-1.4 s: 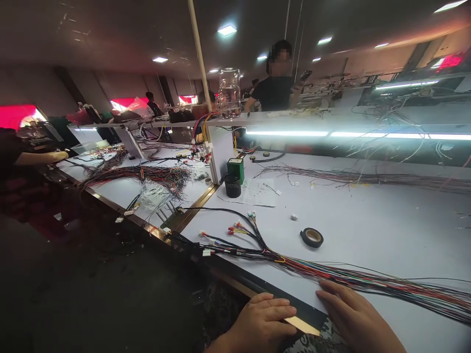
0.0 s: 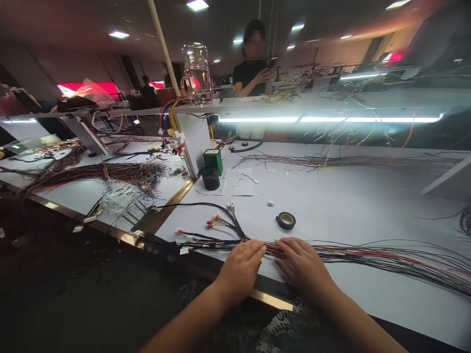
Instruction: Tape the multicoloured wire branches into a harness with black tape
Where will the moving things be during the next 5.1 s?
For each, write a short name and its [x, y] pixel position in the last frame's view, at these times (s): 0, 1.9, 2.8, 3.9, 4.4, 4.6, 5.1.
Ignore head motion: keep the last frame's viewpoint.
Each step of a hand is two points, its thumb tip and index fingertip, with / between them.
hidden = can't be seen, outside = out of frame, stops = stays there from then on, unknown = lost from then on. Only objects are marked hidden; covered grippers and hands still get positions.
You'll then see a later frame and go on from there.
multicoloured wire harness with connectors: [271, 249] [271, 245] [258, 237] [252, 239] stops
left hand: [259, 263]/[268, 251] [240, 250]/[237, 235] [234, 234]/[231, 221] [235, 234]/[226, 220] stops
right hand: [278, 258]/[275, 243] [311, 252]/[303, 240] [244, 233]/[237, 217] [236, 244]/[236, 221] stops

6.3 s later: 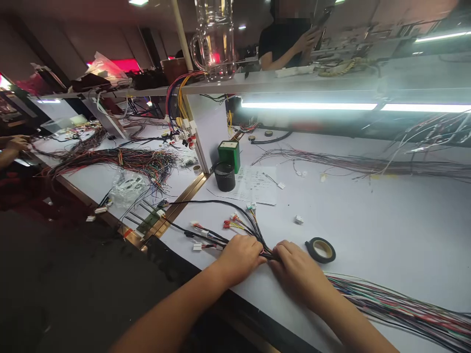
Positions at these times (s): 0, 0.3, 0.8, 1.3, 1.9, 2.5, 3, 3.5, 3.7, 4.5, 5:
multicoloured wire harness with connectors: [283, 261] [284, 259] [290, 270] [292, 271] [294, 275] [274, 277] [272, 278] [297, 280] [306, 282] [307, 295] [318, 313]
roll of black tape: [321, 249] [321, 249] [321, 249] [321, 249] [320, 247] [296, 276] [297, 284] [288, 292] [284, 295] [285, 310] [291, 320]
left hand: [267, 260]/[259, 252] [266, 257]/[259, 254] [280, 239]/[273, 257] [287, 263]/[278, 265] [281, 272]/[276, 271] [285, 286]/[285, 265] [284, 286]/[276, 286] [281, 274]/[281, 276] [286, 271]/[283, 270] [291, 294]/[290, 287] [307, 319]/[302, 302]
right hand: [273, 258]/[274, 256] [283, 260]/[274, 258] [284, 271]/[273, 258] [273, 273]/[274, 276] [317, 263]/[313, 246] [300, 256]/[316, 276] [296, 262]/[311, 277] unknown

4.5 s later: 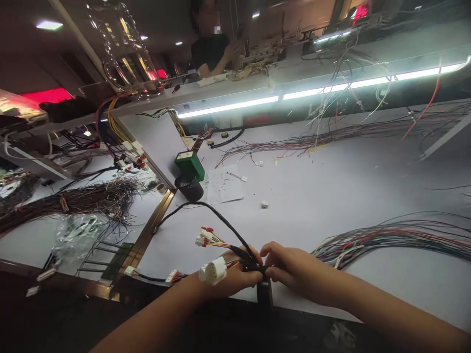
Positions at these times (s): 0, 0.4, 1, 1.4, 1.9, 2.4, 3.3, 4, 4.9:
multicoloured wire harness with connectors: [278, 271] [287, 282] [286, 282] [277, 266] [290, 277] [269, 265] [283, 291] [272, 263] [277, 282]
roll of black tape: [264, 293] [271, 300] [272, 255] [273, 273] [275, 297] [262, 284] [265, 264] [253, 278] [242, 262]
left hand: [262, 277]/[262, 270] [271, 293]/[269, 279] [266, 264]/[270, 309] [262, 242]/[258, 262] [274, 286]/[268, 276] [260, 259]/[249, 281] [258, 290]/[262, 280] [245, 254]/[241, 255] [254, 279]/[253, 277]
right hand: [272, 271]/[262, 260] [289, 309]/[273, 302] [260, 255]/[259, 255] [279, 301]/[257, 292] [278, 296]/[268, 293] [261, 273]/[247, 267] [260, 276]/[253, 272] [277, 298]/[263, 279] [238, 260]/[238, 253]

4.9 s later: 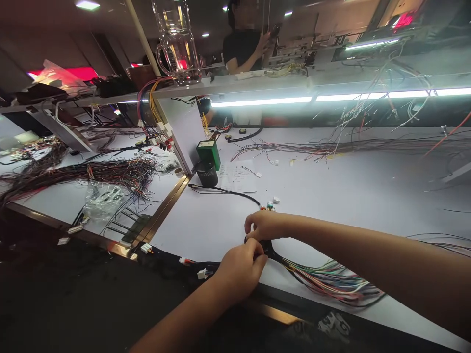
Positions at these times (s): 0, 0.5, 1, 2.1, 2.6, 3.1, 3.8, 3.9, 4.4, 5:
multicoloured wire harness with connectors: [286, 263] [283, 251] [299, 248] [296, 252] [298, 250] [303, 263] [293, 256] [293, 259] [289, 251] [294, 264]
roll of black tape: [255, 242] [263, 238] [289, 243] [266, 252] [285, 248] [285, 254] [263, 246] [264, 247] [286, 246] [276, 273]
left hand: [264, 258]/[262, 256] [259, 250]/[260, 251] [280, 245]/[278, 241] [281, 239]/[279, 244] [284, 235]/[279, 240] [286, 251]/[290, 249] [283, 238]/[279, 242] [284, 241]/[278, 245] [269, 226]/[268, 244] [270, 263]/[274, 254]
right hand: [250, 241]/[249, 236] [272, 240]/[262, 232] [290, 243]/[288, 240] [293, 257]/[279, 240] [292, 249]/[284, 238] [280, 255]/[275, 253] [288, 264]/[278, 244] [284, 267]/[271, 241] [294, 248]/[290, 239] [279, 257]/[273, 249]

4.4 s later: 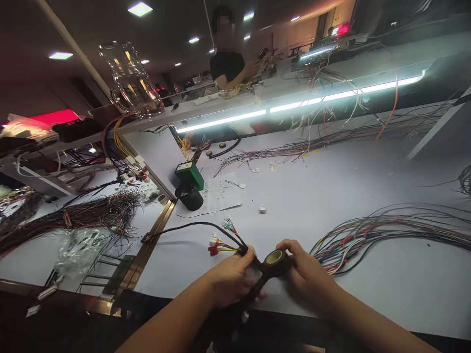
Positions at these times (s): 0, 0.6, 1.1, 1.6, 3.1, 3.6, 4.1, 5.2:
multicoloured wire harness with connectors: [280, 270] [285, 285] [278, 281] [280, 289] [284, 277] [282, 272] [284, 261] [281, 286]
roll of black tape: [277, 263] [268, 300] [268, 297] [254, 261] [281, 268] [268, 292] [265, 292] [258, 274]
left hand: [254, 245]/[259, 264] [259, 291]/[263, 277] [255, 284]/[261, 275] [263, 277]/[259, 281] [259, 279]/[261, 288] [272, 282]/[268, 274] [265, 276]/[259, 273] [261, 291]/[254, 281]
right hand: [285, 263]/[280, 254] [270, 279]/[263, 271] [262, 273]/[255, 267] [252, 254]/[254, 262] [272, 257]/[274, 260] [292, 283]/[262, 254] [279, 257]/[277, 259] [267, 285]/[253, 278]

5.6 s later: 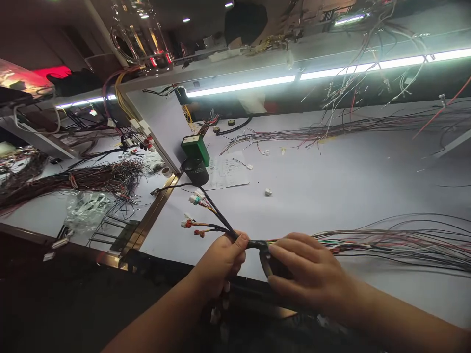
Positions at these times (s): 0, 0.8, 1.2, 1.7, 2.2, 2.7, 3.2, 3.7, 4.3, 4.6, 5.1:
multicoloured wire harness with connectors: [272, 244] [277, 254] [287, 262] [283, 261] [288, 252] [290, 256] [301, 277] [306, 259] [306, 261] [315, 254] [314, 264]
roll of black tape: [269, 265] [274, 282] [278, 271] [280, 243] [290, 275] [288, 271] [292, 274] [296, 277] [301, 238] [317, 281] [302, 249]
left hand: [247, 233]/[240, 249] [276, 262]/[276, 269] [266, 271]/[269, 265] [265, 271]/[263, 253] [289, 264]/[278, 256] [283, 262]/[276, 260] [281, 280]/[287, 276] [298, 268]/[292, 264] [291, 269]/[284, 263] [292, 255]/[295, 262] [307, 270]/[292, 264]
right hand: [279, 272]/[270, 277] [276, 259]/[282, 268] [282, 253]/[272, 255] [289, 240]/[274, 235] [305, 280]/[286, 275] [312, 262]/[301, 263] [290, 270]/[273, 261] [314, 315]/[309, 324] [305, 229]/[303, 224] [345, 323]/[337, 321] [306, 246]/[296, 236]

